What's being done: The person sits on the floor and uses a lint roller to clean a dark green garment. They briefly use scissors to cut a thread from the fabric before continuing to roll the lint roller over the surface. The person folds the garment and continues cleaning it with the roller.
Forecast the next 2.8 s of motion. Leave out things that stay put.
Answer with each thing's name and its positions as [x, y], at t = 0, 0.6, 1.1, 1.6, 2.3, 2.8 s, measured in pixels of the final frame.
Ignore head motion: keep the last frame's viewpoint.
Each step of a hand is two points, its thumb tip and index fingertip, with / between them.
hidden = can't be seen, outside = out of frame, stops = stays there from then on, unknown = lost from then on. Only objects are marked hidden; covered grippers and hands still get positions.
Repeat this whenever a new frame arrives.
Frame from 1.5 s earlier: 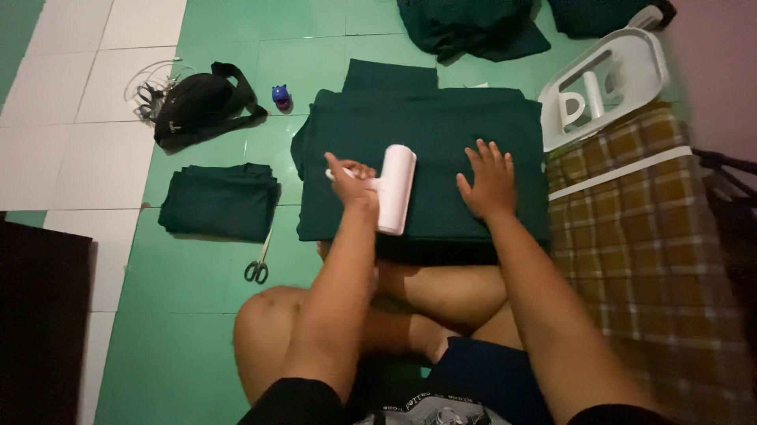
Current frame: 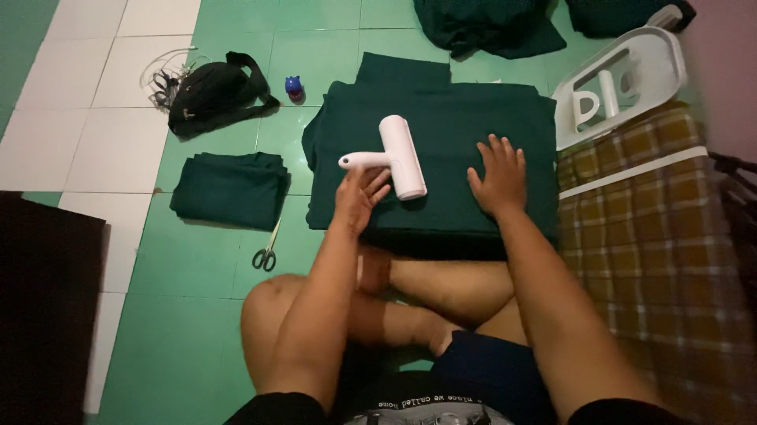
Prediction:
white lint roller: [396, 158] [400, 160] [341, 187] [407, 179] [388, 151] [401, 155]
left hand: [358, 162]/[364, 160] [338, 137]/[359, 150] [272, 156]/[296, 172] [341, 142]/[367, 161] [320, 148]/[345, 148] [385, 185]/[362, 160]
right hand: [470, 168]/[480, 145] [471, 169]/[479, 147] [470, 169]/[479, 147] [470, 168]/[479, 145] [472, 168]/[481, 145] [467, 192]/[476, 164]

